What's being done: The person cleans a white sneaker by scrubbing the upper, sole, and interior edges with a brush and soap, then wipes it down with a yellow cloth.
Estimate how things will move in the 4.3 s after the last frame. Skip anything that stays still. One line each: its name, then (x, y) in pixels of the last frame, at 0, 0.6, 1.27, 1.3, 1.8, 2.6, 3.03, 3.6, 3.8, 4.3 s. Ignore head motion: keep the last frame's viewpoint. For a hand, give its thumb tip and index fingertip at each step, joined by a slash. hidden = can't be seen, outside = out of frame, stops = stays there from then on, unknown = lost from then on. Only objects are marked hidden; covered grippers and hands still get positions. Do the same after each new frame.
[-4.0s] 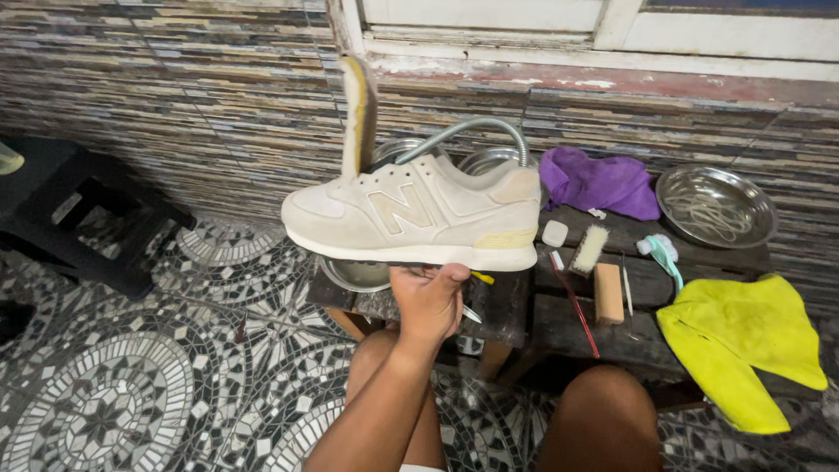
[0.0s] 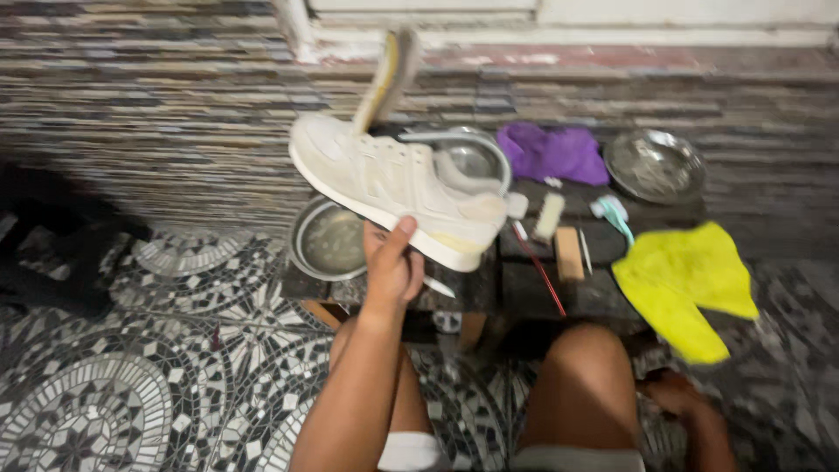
white sneaker with shoe tree: (396, 190) (445, 185) (413, 188) (408, 188) (388, 186) (395, 187) (390, 188) (394, 188) (393, 186) (400, 189)
wooden scrub brush: (568, 253) (568, 253) (590, 222) (590, 219) (484, 138) (454, 137) (463, 86) (479, 97) (492, 69) (474, 107)
left hand: (413, 226)/(396, 199) (415, 173)/(458, 168) (354, 196)/(414, 164) (352, 196)/(409, 162) (337, 196)/(396, 167) (349, 197)/(404, 170) (342, 194)/(399, 169) (350, 196)/(406, 170) (346, 194)/(405, 169) (359, 199)/(414, 177)
right hand: (631, 394)/(636, 401) (571, 252)/(597, 251) (593, 227)/(598, 230) (597, 223)/(593, 222) (488, 151)/(492, 134) (458, 155)/(469, 148) (470, 112)/(478, 88) (493, 101)/(490, 97) (511, 74)/(505, 81) (485, 111)/(486, 115)

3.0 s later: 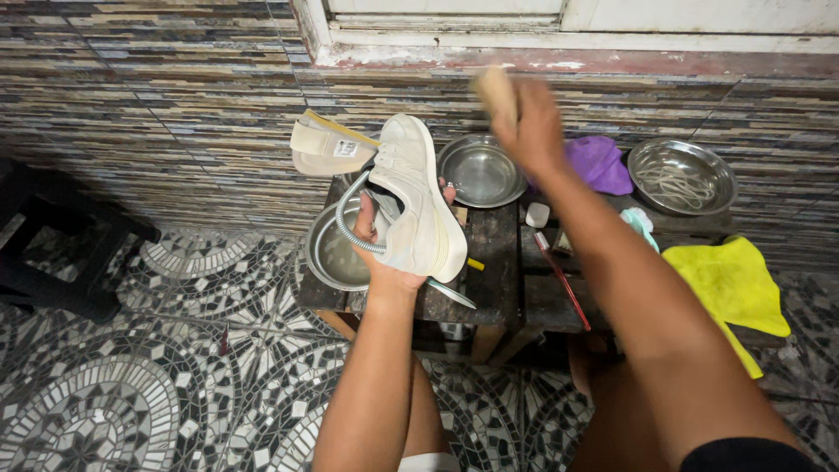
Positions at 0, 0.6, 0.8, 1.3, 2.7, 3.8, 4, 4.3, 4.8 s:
white sneaker with shoe tree: (414, 199) (418, 200) (418, 198) (424, 201) (416, 204) (428, 205) stops
wooden scrub brush: (496, 97) (509, 108) (527, 80) (503, 118) (492, 149) (484, 121) (494, 113) (494, 105) (488, 145)
left hand: (365, 206)/(424, 179) (374, 208)/(430, 181) (370, 206)/(429, 180) (382, 211)/(438, 188) (375, 211)/(425, 192) (382, 204)/(429, 183) (388, 202)/(429, 180) (389, 205)/(429, 188) (395, 207)/(435, 192)
right hand: (496, 121)/(505, 97) (520, 110)/(515, 106) (541, 83)/(533, 90) (511, 120)/(510, 124) (484, 143)/(496, 150) (489, 146)/(488, 114) (506, 138)/(501, 101) (510, 131)/(508, 115) (490, 161)/(509, 137)

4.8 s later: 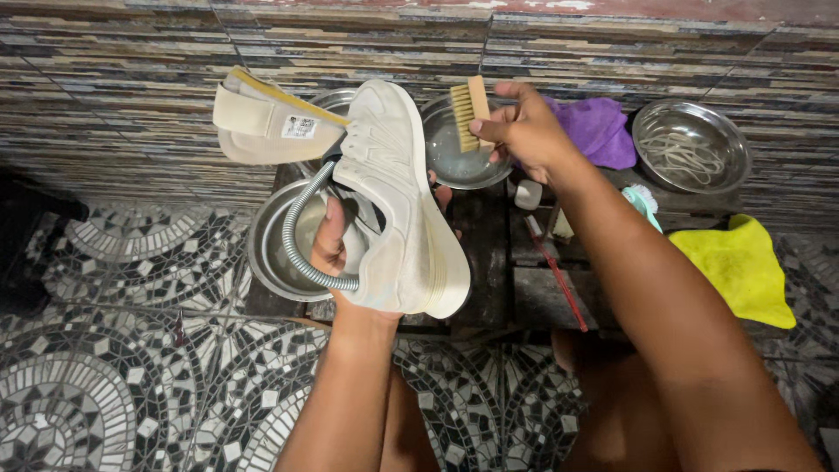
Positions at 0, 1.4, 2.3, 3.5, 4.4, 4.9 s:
white sneaker with shoe tree: (397, 199) (416, 209) (483, 261) (540, 264) (499, 242) (499, 232)
wooden scrub brush: (471, 114) (487, 117) (685, 194) (722, 182) (554, 260) (537, 289)
left hand: (353, 210)/(406, 184) (372, 193)/(429, 184) (406, 224)/(461, 210) (440, 263)/(511, 237) (449, 244)/(491, 219) (453, 254)/(476, 217)
right hand: (473, 133)/(495, 100) (480, 116)/(499, 129) (749, 185)/(662, 172) (778, 194)/(691, 170) (590, 294)/(554, 270) (536, 351)/(542, 314)

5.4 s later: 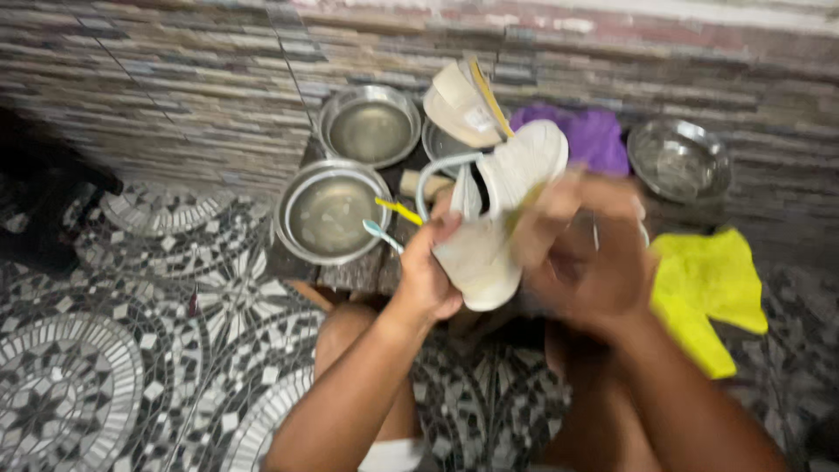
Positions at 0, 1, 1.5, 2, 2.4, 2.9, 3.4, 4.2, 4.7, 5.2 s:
wooden scrub brush: (535, 220) (509, 253) (489, 268) (548, 210) (487, 269) (538, 219) (552, 190) (549, 195) (490, 253) (482, 257)
left hand: (454, 225)/(480, 193) (436, 228)/(474, 194) (438, 232)/(477, 199) (441, 234)/(478, 194) (445, 232)/(483, 190) (443, 234)/(482, 201) (420, 219)/(468, 205) (421, 218)/(470, 210) (435, 207)/(469, 189) (450, 227)/(477, 191)
right hand: (518, 266)/(525, 235) (500, 306)/(498, 266) (522, 282)/(527, 249) (530, 240)/(543, 219) (499, 303)/(503, 280) (527, 264)/(535, 229) (529, 253)/(543, 226) (520, 246)/(530, 234) (486, 307)/(494, 269) (509, 270)/(502, 256)

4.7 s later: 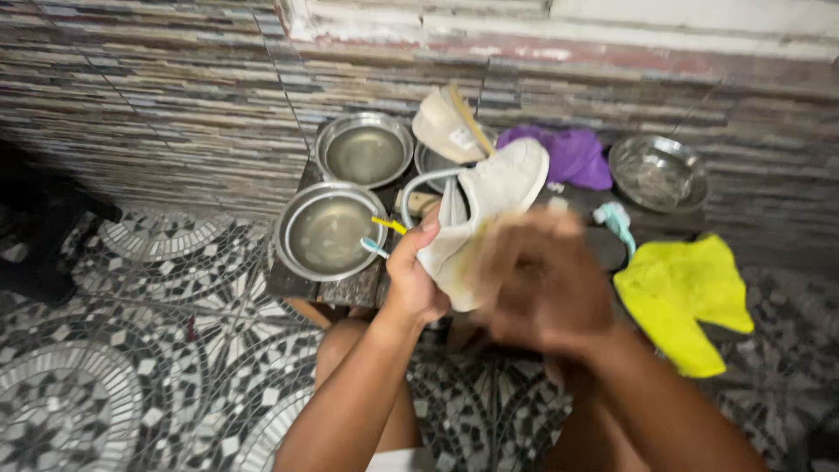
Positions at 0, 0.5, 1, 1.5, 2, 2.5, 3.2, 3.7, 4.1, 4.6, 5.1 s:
white sneaker with shoe tree: (481, 210) (489, 205) (492, 230) (492, 232) (499, 218) (474, 219) (458, 207) (475, 201) (378, 145) (383, 144) (387, 147)
wooden scrub brush: (485, 260) (477, 264) (532, 205) (533, 210) (499, 271) (532, 213) (671, 154) (699, 158) (571, 140) (453, 149) (462, 151)
left hand: (432, 218)/(463, 201) (447, 237)/(471, 203) (449, 252)/(468, 202) (448, 257)/(469, 209) (443, 250)/(474, 204) (409, 232)/(455, 209) (337, 221)/(448, 192) (387, 232)/(443, 199) (310, 213)/(373, 166) (325, 217)/(379, 170) (328, 224)/(379, 176)
right hand: (482, 311)/(489, 274) (504, 276)/(497, 263) (520, 240)/(532, 222) (527, 236)/(527, 239) (504, 305)/(505, 279) (514, 251)/(526, 221) (740, 174)/(677, 132) (718, 185)/(710, 139) (571, 157)/(579, 142) (459, 164)/(461, 146) (466, 158)/(471, 151)

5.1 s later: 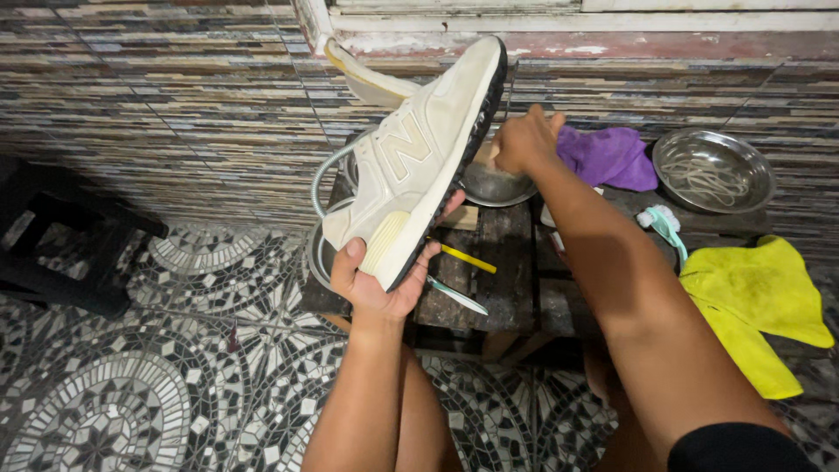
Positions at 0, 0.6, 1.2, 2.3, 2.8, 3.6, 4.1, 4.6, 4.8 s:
white sneaker with shoe tree: (413, 164) (409, 160) (397, 164) (410, 162) (410, 163) (414, 165) (423, 170) (441, 176) (449, 181)
wooden scrub brush: (489, 157) (494, 136) (498, 145) (504, 125) (519, 135) (533, 87) (531, 77) (525, 134) hidden
left hand: (356, 246)/(406, 193) (355, 244)/(404, 192) (343, 239)/(396, 189) (353, 239)/(408, 192) (354, 240)/(414, 199) (357, 239)/(413, 201) (368, 236)/(419, 199) (388, 238)/(428, 204) (398, 244)/(412, 178)
right hand: (494, 164)/(498, 156) (496, 142)/(494, 134) (508, 133)/(509, 143) (510, 141)/(506, 113) (521, 123)/(518, 114) (536, 94)/(536, 91) (535, 103)/(550, 80) (513, 148)/(521, 147) (540, 143)/(542, 135)

